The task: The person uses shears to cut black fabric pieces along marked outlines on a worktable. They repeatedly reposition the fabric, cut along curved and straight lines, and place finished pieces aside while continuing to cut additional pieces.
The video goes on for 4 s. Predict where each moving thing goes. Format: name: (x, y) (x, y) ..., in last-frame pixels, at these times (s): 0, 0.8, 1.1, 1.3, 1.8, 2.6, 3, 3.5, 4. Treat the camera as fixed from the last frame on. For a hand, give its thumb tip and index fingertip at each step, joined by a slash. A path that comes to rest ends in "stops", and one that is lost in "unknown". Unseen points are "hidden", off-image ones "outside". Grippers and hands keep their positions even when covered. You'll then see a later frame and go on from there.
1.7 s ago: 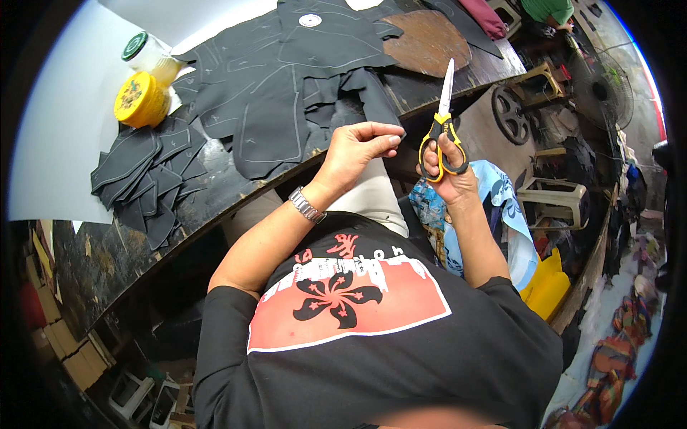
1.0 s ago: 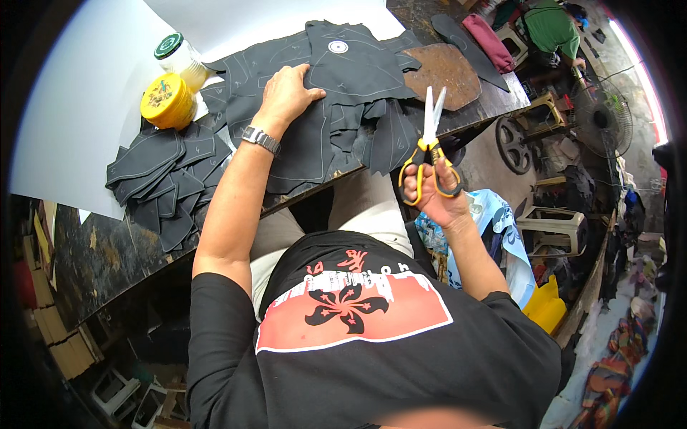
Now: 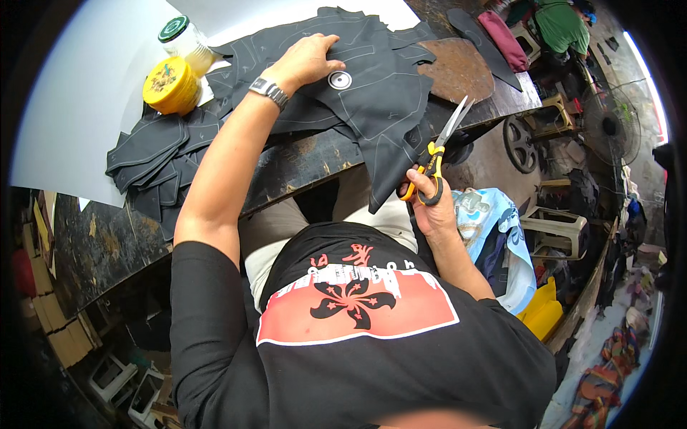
yellow and black shears: (436, 151) (431, 159) (432, 162) (393, 179) (384, 191) (432, 236) (392, 218) stops
black marked fabric sheet with round logo: (360, 91) (366, 91) (367, 90) (384, 80) (353, 94) (361, 118) (331, 120) (340, 126) (337, 133)
left hand: (343, 60)/(338, 39) (345, 74)/(338, 38) (353, 70)/(344, 43) (397, 45)/(386, 36) (330, 120)/(311, 116) (353, 165)/(354, 147) (307, 168)/(261, 128) (319, 182)/(317, 159) (324, 186)/(313, 156)
right hand: (413, 174)/(413, 168) (406, 183)/(410, 178) (408, 186)/(409, 182) (380, 217)/(385, 205) (382, 217)/(385, 216) (432, 263)/(430, 259) (398, 245)/(396, 241) (402, 247)/(405, 245) (397, 248)/(402, 247)

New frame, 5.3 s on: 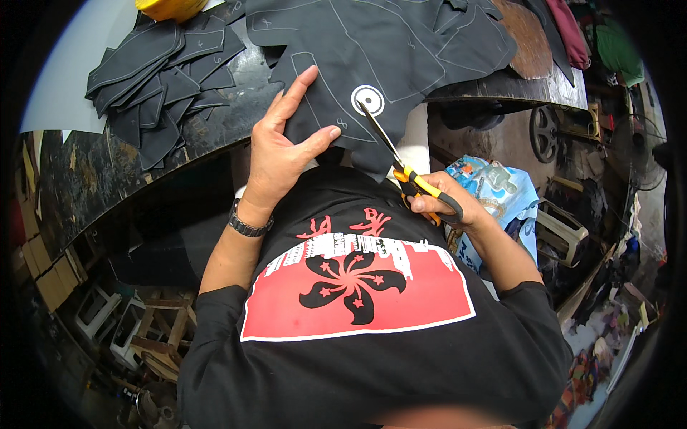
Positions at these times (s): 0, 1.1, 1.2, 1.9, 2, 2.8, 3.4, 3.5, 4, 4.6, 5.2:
yellow and black shears: (404, 169) (387, 161) (385, 160) (366, 150) (367, 153) (350, 147) (332, 134) (333, 136) (334, 140) (335, 132) (318, 111)
black marked fabric sheet with round logo: (370, 64) (357, 71) (355, 71) (347, 67) (346, 69) (339, 70) (339, 64) (337, 65) (336, 66) (337, 58) (285, 66)
left hand: (335, 131)/(317, 72) (327, 143)/(303, 83) (324, 143)/(299, 83) (318, 143)/(291, 82) (316, 142)/(288, 82) (316, 148)/(279, 86) (298, 134)/(275, 87) (297, 134)/(275, 88) (300, 135)/(276, 89) (285, 124)/(275, 84) (246, 151)/(243, 104)
right hand: (407, 205)/(410, 206) (396, 195)/(402, 201) (392, 194)/(400, 200) (370, 183)/(386, 191) (368, 186)/(384, 195) (348, 181)/(364, 193) (330, 168)/(349, 187) (327, 171)/(345, 188) (323, 173)/(337, 189) (339, 159)/(351, 181) (344, 130)/(376, 147)

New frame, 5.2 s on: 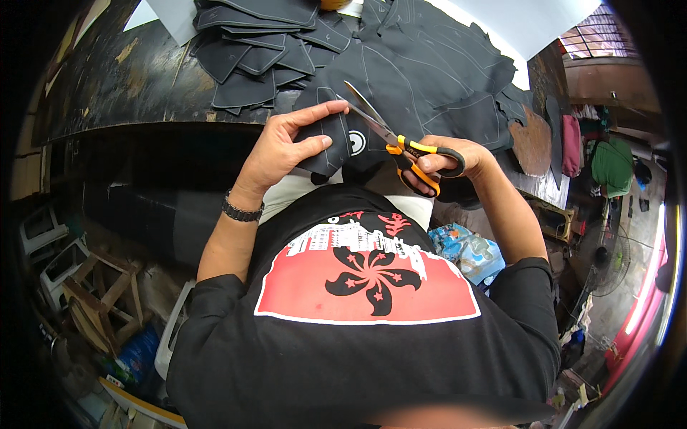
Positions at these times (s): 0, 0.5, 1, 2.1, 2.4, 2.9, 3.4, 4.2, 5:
yellow and black shears: (397, 143) (367, 127) (367, 130) (365, 126) (370, 129) (353, 91) (454, 105) (422, 125) (407, 146)
black marked fabric sheet with round logo: (395, 99) (384, 96) (377, 98) (367, 100) (370, 102) (385, 89) (422, 104) (421, 108) (408, 115)
left hand: (329, 144)/(344, 106) (322, 157)/(335, 120) (313, 159)/(325, 119) (300, 165)/(316, 125) (298, 168)/(315, 130) (313, 183)/(333, 178) (388, 144)/(389, 97) (382, 106)/(399, 71) (377, 107)/(383, 65)
right hand: (418, 164)/(421, 187) (392, 145)/(394, 171) (388, 154)/(401, 167) (383, 152)/(403, 156) (387, 157)/(405, 156) (349, 143)/(358, 136) (417, 115)/(419, 116) (393, 152)/(395, 154) (392, 171)/(389, 179)

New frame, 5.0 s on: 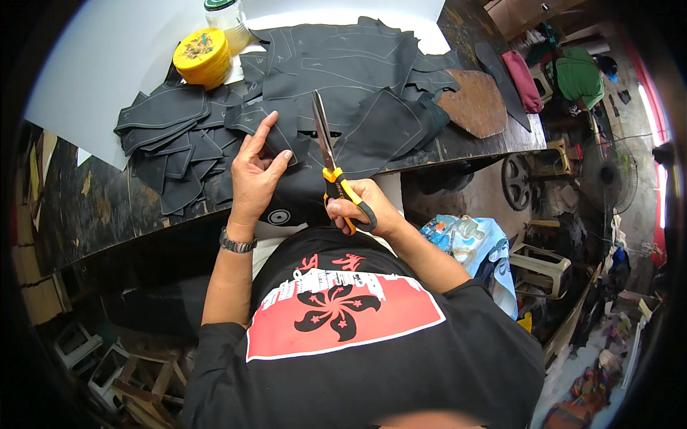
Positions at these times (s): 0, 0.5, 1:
yellow and black shears: (332, 174) (353, 200) (334, 191)
left hand: (289, 152)/(275, 112) (280, 144)/(255, 100) (301, 160)/(275, 114)
right hand: (325, 204)/(331, 210) (356, 230)/(360, 227) (332, 222)/(339, 221)

